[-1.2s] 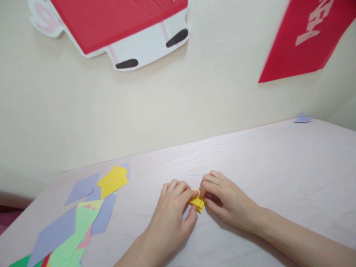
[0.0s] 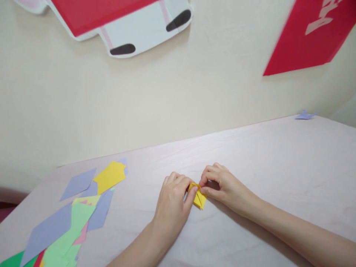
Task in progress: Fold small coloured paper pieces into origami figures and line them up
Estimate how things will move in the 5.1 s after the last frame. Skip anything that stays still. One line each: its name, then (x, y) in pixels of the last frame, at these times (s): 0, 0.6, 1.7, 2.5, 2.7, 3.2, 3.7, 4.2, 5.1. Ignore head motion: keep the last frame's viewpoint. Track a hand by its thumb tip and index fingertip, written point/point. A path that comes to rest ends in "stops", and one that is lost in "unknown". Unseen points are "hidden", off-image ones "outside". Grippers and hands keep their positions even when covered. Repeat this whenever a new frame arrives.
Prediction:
folded yellow origami paper: (198, 197) (198, 198) (195, 201) (197, 201) (197, 200) (198, 200) (200, 199) (201, 199) (203, 203)
left hand: (195, 187)/(196, 194) (197, 185)/(197, 190) (185, 191)/(192, 185) (187, 193)/(192, 194) (187, 193)/(192, 194) (188, 195)/(192, 197) (193, 194)/(193, 196) (195, 193)/(195, 195) (197, 194)/(198, 195)
right hand: (201, 187)/(202, 192) (199, 187)/(200, 190) (193, 193)/(194, 195) (194, 193)/(193, 196) (199, 192)/(195, 192) (196, 191)/(201, 196) (197, 190)/(195, 191) (198, 186)/(197, 192) (194, 186)/(197, 194)

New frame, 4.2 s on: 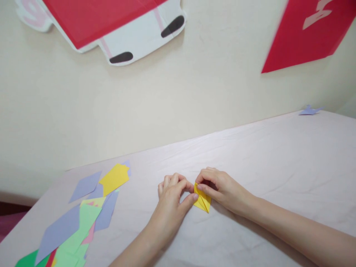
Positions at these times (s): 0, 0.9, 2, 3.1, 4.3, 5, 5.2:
folded yellow origami paper: (202, 199) (204, 202) (205, 204) (202, 200) (207, 208) (205, 209) (206, 211)
left hand: (197, 193)/(196, 195) (198, 194)/(199, 195) (193, 214)/(206, 203) (195, 226)/(206, 210) (199, 227)/(200, 202) (203, 222)/(205, 209) (202, 218)/(204, 210)
right hand: (199, 186)/(198, 192) (195, 186)/(199, 194) (197, 193)/(202, 195) (197, 191)/(191, 172) (199, 190)/(191, 189) (226, 211)/(204, 204) (216, 217)/(210, 215)

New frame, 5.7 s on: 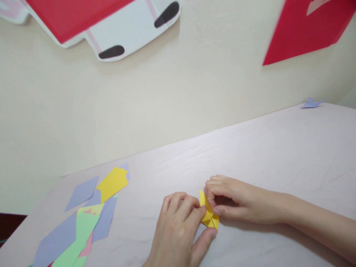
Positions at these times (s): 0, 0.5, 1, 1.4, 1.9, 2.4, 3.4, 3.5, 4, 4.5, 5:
left hand: (210, 227)/(210, 217) (207, 206)/(211, 212) (204, 202)/(210, 210) (202, 197)/(209, 206) (206, 198)/(208, 204) (204, 195)/(208, 205) (207, 196)/(208, 205) (207, 196)/(209, 206) (196, 202)/(204, 203) (195, 209)/(202, 198) (197, 211)/(205, 198)
right hand: (214, 210)/(217, 215) (218, 200)/(217, 207) (211, 206)/(214, 206) (210, 203)/(212, 206) (206, 203)/(212, 205) (209, 203)/(213, 204) (206, 202)/(213, 204) (207, 202)/(214, 204) (209, 206)/(212, 206) (204, 206)/(206, 214) (207, 210)/(203, 209)

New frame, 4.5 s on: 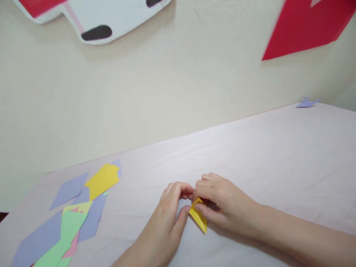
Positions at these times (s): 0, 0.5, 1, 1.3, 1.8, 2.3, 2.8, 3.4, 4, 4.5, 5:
folded yellow origami paper: (198, 215) (198, 215) (199, 214) (200, 212) stops
left hand: (187, 207)/(195, 196) (190, 209)/(198, 196) (191, 202)/(194, 206) (193, 203)/(195, 209) (194, 201)/(197, 204) (193, 201)/(195, 200) (195, 241)/(202, 213) outside/(202, 220) outside/(201, 220) (199, 254)/(203, 225) (201, 254)/(205, 227)
right hand: (196, 204)/(199, 212) (200, 208)/(195, 208) (206, 202)/(198, 199) (202, 199)/(196, 199) (199, 194)/(194, 193) (195, 193)/(193, 190) (199, 194)/(193, 192) (196, 195)/(197, 200) (198, 204)/(195, 203) stops

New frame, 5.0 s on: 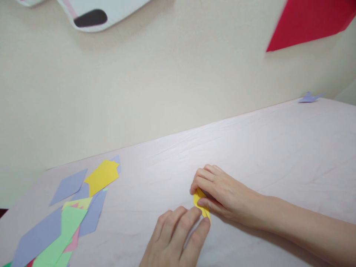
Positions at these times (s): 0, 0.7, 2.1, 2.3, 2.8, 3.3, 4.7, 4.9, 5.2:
folded yellow origami paper: (202, 205) (201, 205) (202, 203) (202, 204) (195, 206) (194, 211) (193, 203) (195, 203) (191, 190)
left hand: (201, 248)/(205, 222) (201, 243)/(209, 221) (199, 242)/(207, 224) (201, 246)/(209, 226) (192, 237)/(190, 224) (192, 215)/(192, 211) (189, 200)/(190, 207) (191, 201)/(192, 207) (185, 192)/(186, 201)
right hand: (199, 198)/(195, 199) (194, 187)/(188, 176) (196, 201)/(185, 184) (191, 192)/(184, 180) (207, 185)/(194, 200) (203, 200)/(202, 208) (196, 196)/(198, 204) (196, 196)/(200, 206) (195, 191)/(202, 189)

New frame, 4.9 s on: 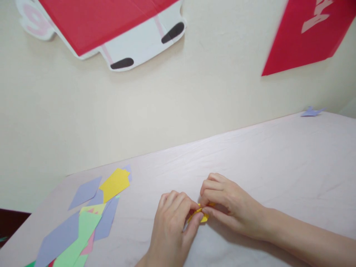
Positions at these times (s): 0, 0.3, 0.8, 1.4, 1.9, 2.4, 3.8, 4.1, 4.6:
folded yellow origami paper: (201, 212) (197, 199) (197, 198) (199, 201) (198, 201) (202, 204) (203, 199) (203, 199) (200, 195)
left hand: (197, 211)/(199, 217) (192, 201)/(193, 210) (196, 201)/(197, 205) (200, 203)/(199, 210) (201, 201)/(201, 209) (204, 202)/(204, 212) (205, 191)/(201, 201) stops
right hand: (202, 206)/(206, 215) (201, 200)/(207, 199) (200, 197)/(202, 203) (198, 201)/(198, 198) (198, 202)/(203, 203) (197, 196)/(205, 203) (199, 190)/(209, 197) stops

